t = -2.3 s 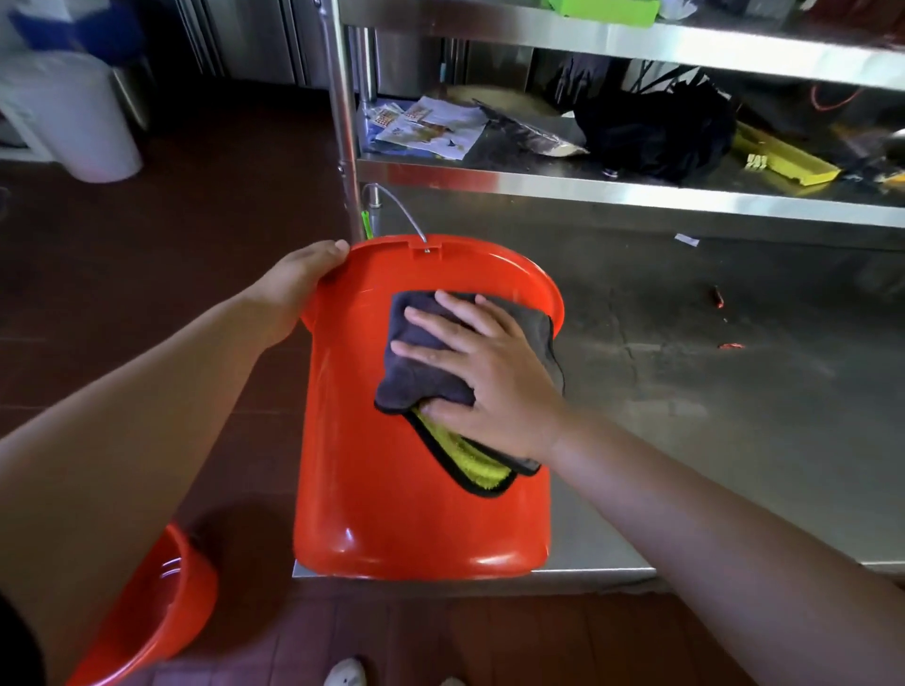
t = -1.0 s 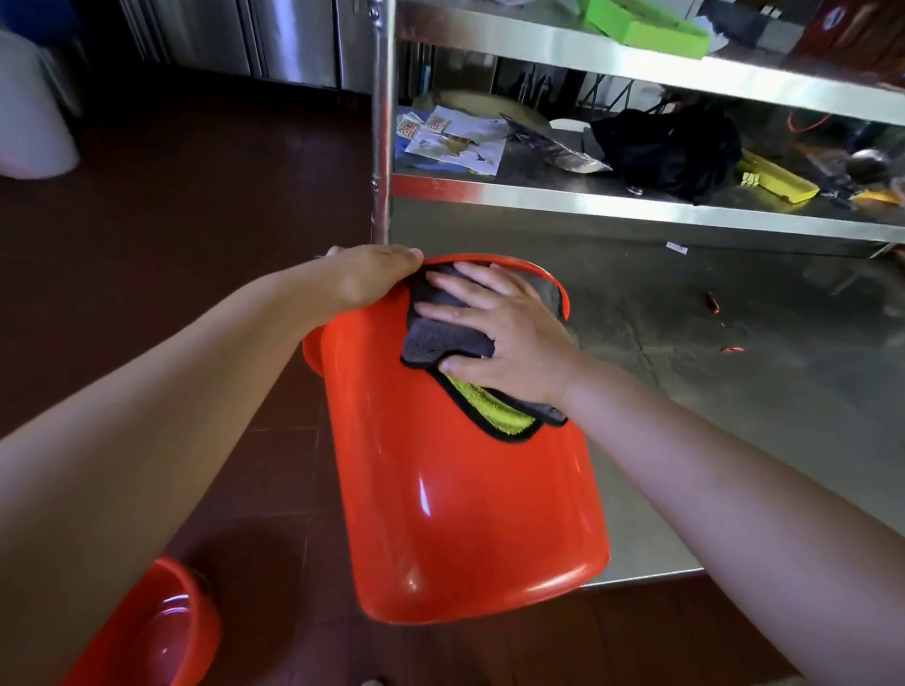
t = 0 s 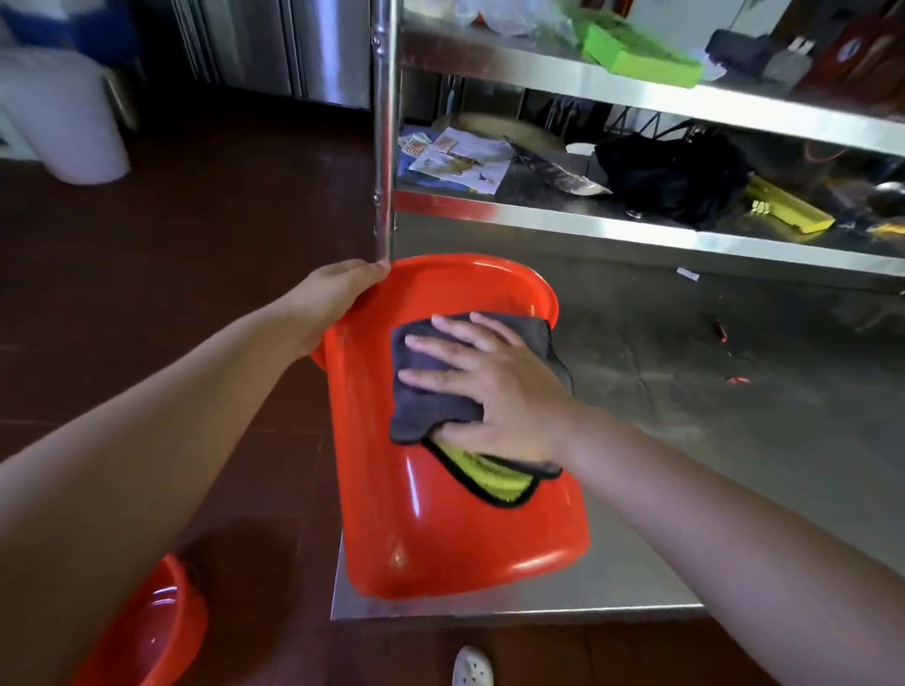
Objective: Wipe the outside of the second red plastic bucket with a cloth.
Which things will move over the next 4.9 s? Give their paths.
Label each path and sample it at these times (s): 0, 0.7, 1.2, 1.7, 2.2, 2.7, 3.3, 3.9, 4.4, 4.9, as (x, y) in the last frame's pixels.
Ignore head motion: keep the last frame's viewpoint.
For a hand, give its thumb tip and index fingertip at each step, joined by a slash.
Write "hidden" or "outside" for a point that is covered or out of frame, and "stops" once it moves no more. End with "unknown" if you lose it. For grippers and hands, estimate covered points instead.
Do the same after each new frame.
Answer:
red plastic bucket with label: (445, 429) (462, 422) (477, 419) (473, 413) (467, 411) (465, 408) (447, 411) (506, 414) (506, 409) (491, 407)
gray and yellow-green cloth: (478, 400) (522, 505) (526, 345) (532, 437) (523, 466) (501, 328) (507, 474) (550, 357) (564, 482) (539, 343)
left hand: (392, 265)/(396, 285) (412, 258)/(415, 277) (424, 260)/(428, 279) (378, 279)/(389, 299) (460, 237)/(457, 248) (428, 240)/(440, 254) (393, 246)/(399, 268) (408, 278)/(425, 299) (481, 244)/(490, 249) (475, 247)/(481, 259)
right hand: (434, 426)/(403, 374) (488, 554)/(453, 479) (492, 353)/(476, 304) (491, 456)/(469, 392) (489, 499)/(450, 437) (460, 331)/(444, 286) (473, 500)/(445, 434) (510, 364)/(496, 311) (518, 511)/(499, 437) (502, 345)/(488, 299)

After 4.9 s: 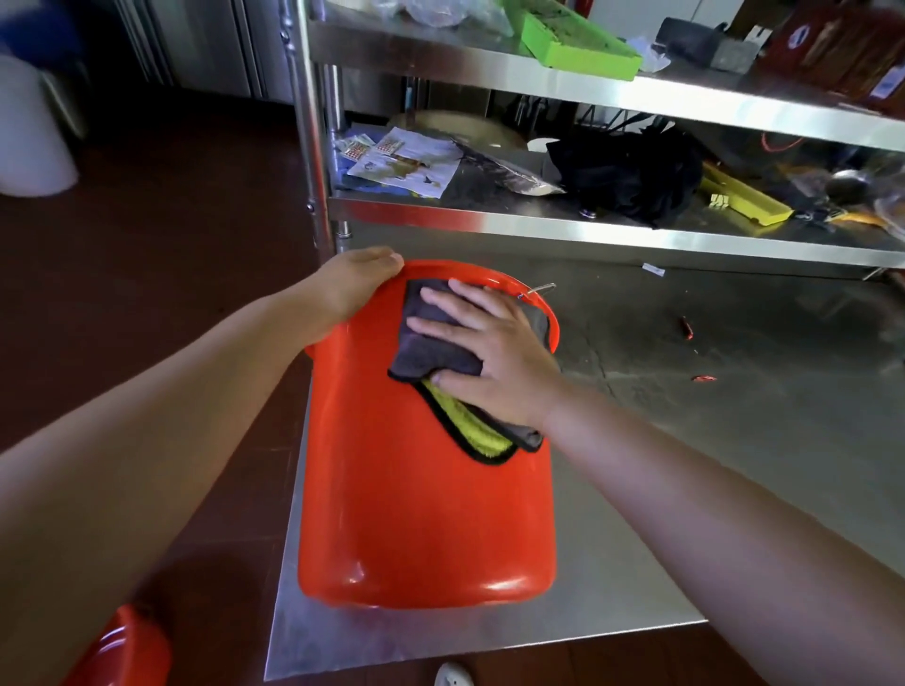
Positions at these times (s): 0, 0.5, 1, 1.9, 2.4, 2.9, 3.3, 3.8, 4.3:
red plastic bucket with label: (428, 436) (406, 444) (415, 445) (464, 434) (459, 437) (457, 443) (449, 434) (439, 438) (424, 431)
gray and yellow-green cloth: (471, 366) (450, 461) (465, 457) (518, 519) (497, 432) (504, 413) (497, 536) (485, 355) (470, 498)
left hand: (401, 261)/(411, 273) (355, 259)/(359, 284) (327, 274)/(337, 302) (409, 247)/(415, 256) (419, 252)/(427, 263) (421, 265)/(417, 286) (401, 260)/(437, 255) (382, 274)/(417, 269) (329, 283)/(364, 275)
right hand: (430, 371)/(413, 319) (402, 478)/(379, 413) (425, 473)/(398, 407) (469, 547)/(443, 469) (446, 447)/(423, 389) (453, 420)/(439, 362) (447, 571)/(424, 496) (442, 349)/(430, 303) (425, 514)/(402, 445)

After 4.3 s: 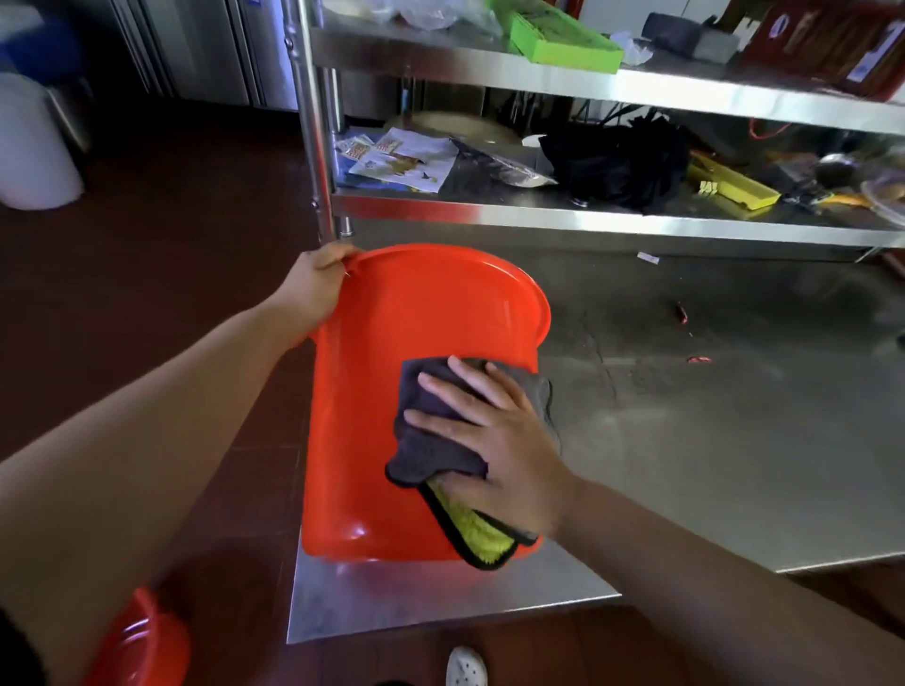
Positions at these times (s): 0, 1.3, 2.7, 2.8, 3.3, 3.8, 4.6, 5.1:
red plastic bucket with label: (427, 405) (402, 413) (416, 417) (422, 413) (422, 413) (393, 414) (397, 420) (367, 425)
gray and yellow-green cloth: (471, 453) (448, 449) (467, 488) (469, 482) (449, 372) (422, 409) (432, 333) (418, 490)
left hand: (335, 268)/(366, 260) (336, 247)/(346, 273) (352, 237)/(365, 257) (361, 229)/(365, 252) (359, 236)/(362, 245) (305, 258)/(315, 279) (348, 248)/(347, 269) (271, 263)/(285, 290)
right hand: (431, 468)/(408, 408) (409, 468)/(384, 407) (426, 536)/(384, 468) (424, 527)/(383, 461) (411, 391)/(377, 342) (374, 435)/(342, 380) (406, 331)/(379, 289) (386, 518)/(348, 457)

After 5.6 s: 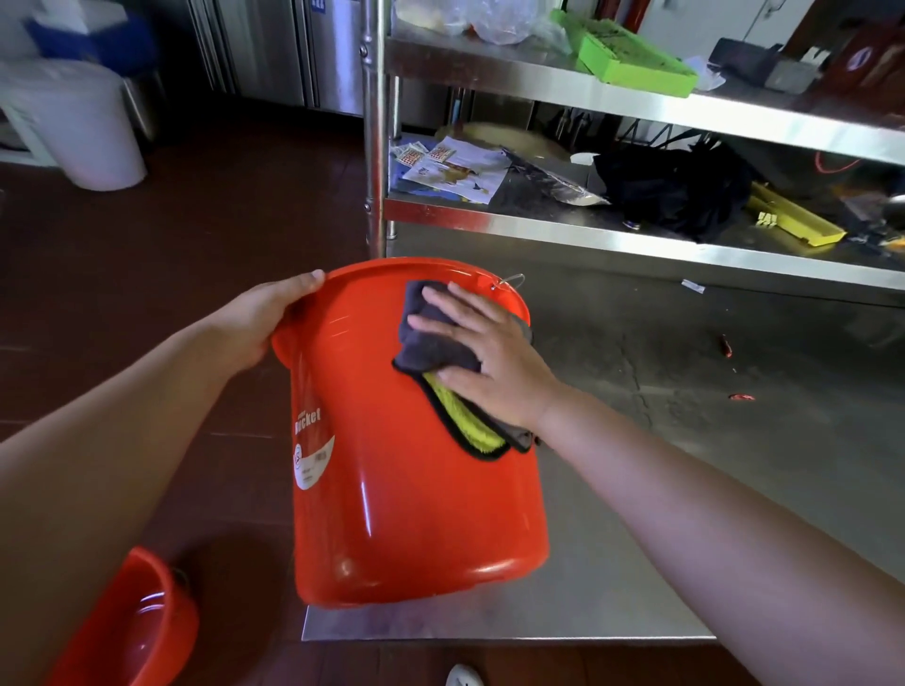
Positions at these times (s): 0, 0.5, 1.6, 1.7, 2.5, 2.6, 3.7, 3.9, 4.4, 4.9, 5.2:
red plastic bucket with label: (413, 431) (390, 430) (426, 461) (426, 462) (386, 476) (392, 474) (431, 432) (430, 428) (436, 410) (413, 435) (409, 437)
gray and yellow-green cloth: (465, 366) (446, 476) (477, 365) (473, 367) (483, 415) (468, 417) (550, 443) (543, 470) (495, 515) (433, 390) (432, 353)
left hand: (323, 276)/(332, 299) (272, 299)/(297, 270) (348, 286)/(341, 305) (337, 288)/(304, 260) (363, 276)/(334, 294) (366, 272)/(333, 297) (426, 286)/(385, 292) (435, 284)/(393, 284) (443, 280)/(396, 281) (357, 308)/(310, 323) (345, 327)/(306, 329)
right hand: (435, 368)/(415, 318) (402, 500)/(369, 431) (450, 349)/(434, 298) (447, 356)/(427, 304) (450, 381)/(459, 322) (430, 388)/(445, 322) (521, 401)/(540, 347) (515, 435)/(547, 376) (416, 521)/(438, 444) (369, 390)/(391, 308) (388, 333)/(414, 266)

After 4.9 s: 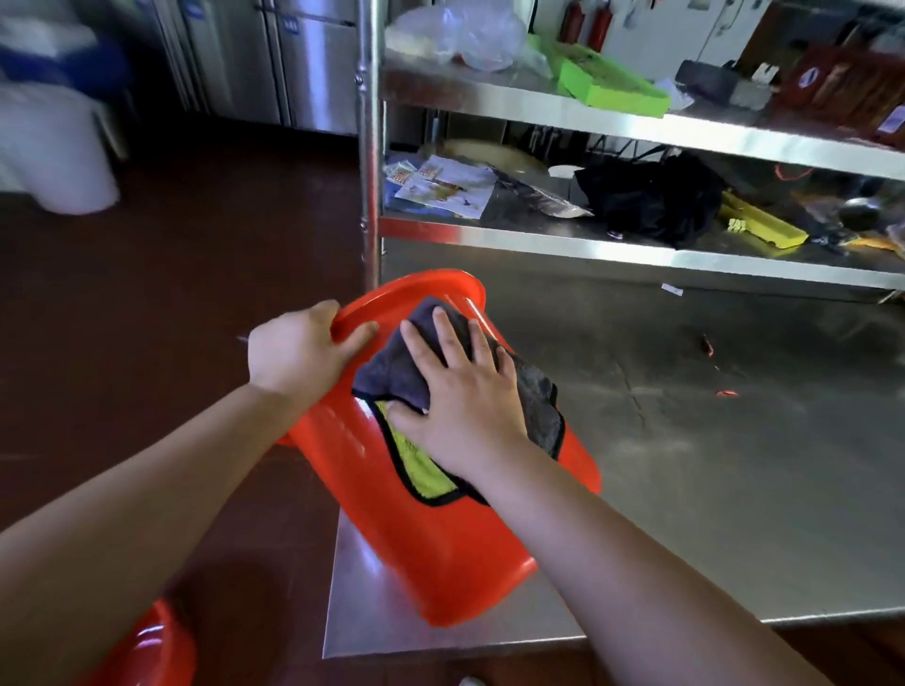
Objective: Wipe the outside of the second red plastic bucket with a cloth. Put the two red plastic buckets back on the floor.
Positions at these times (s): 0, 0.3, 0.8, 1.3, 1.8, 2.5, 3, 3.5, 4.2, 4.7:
red plastic bucket with label: (431, 446) (426, 450) (423, 438) (416, 438) (421, 456) (230, 446) (146, 528) (177, 460) (206, 490) (207, 472)
gray and yellow-green cloth: (452, 400) (445, 367) (541, 432) (527, 514) (510, 518) (389, 484) (349, 491) (443, 536) (467, 557) (467, 557)
left hand: (373, 325)/(328, 341) (365, 344)/(324, 347) (371, 359)/(328, 345) (356, 376)/(308, 371) (340, 420)/(309, 400) (135, 504)/(104, 444) (48, 541)/(28, 494) (121, 477)/(128, 443) (168, 502)/(171, 474) (147, 507)/(166, 476)
right hand: (390, 403)/(407, 324) (404, 348)/(425, 283) (511, 393)/(516, 352) (518, 502)/(545, 446) (462, 562)/(449, 507) (414, 505)/(360, 460) (337, 505)/(299, 459) (390, 514)/(389, 477) (320, 489)/(350, 447) (207, 494)/(218, 475)

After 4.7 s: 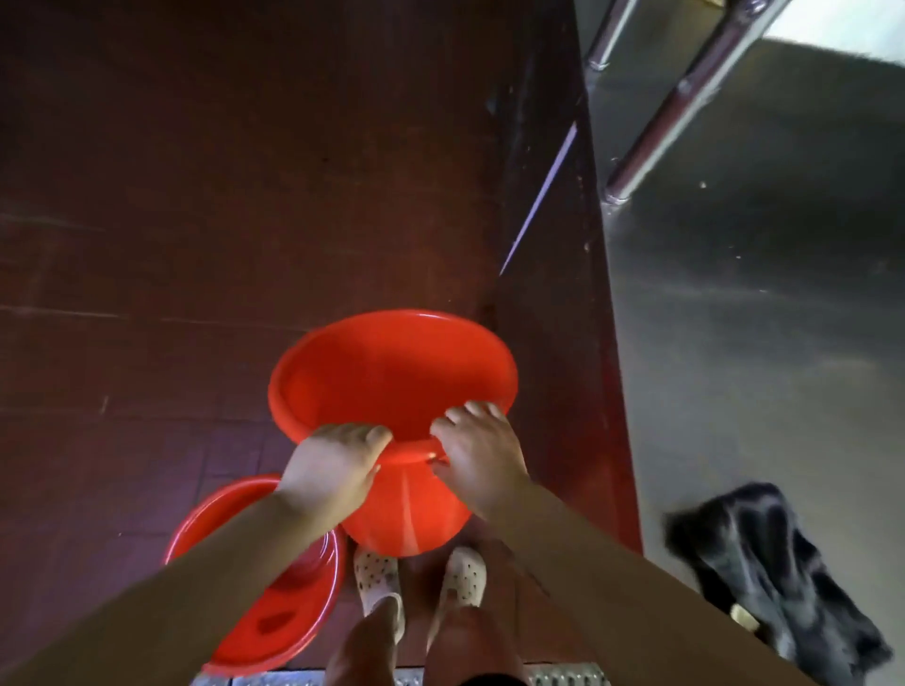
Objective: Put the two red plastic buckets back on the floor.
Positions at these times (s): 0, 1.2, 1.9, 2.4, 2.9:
red plastic bucket with label: (396, 417) (433, 341) (440, 334) stops
red plastic bucket: (257, 577) (257, 577) (244, 598) (285, 551) (302, 525)
left hand: (359, 488)/(377, 451) (413, 409)/(418, 402) (308, 477)/(313, 463) (205, 683)/(211, 655) outside/(270, 670)
right hand: (431, 474)/(442, 450) (448, 401)/(451, 398) (408, 426)/(398, 397) (292, 619)/(284, 610) (342, 637)/(343, 624)

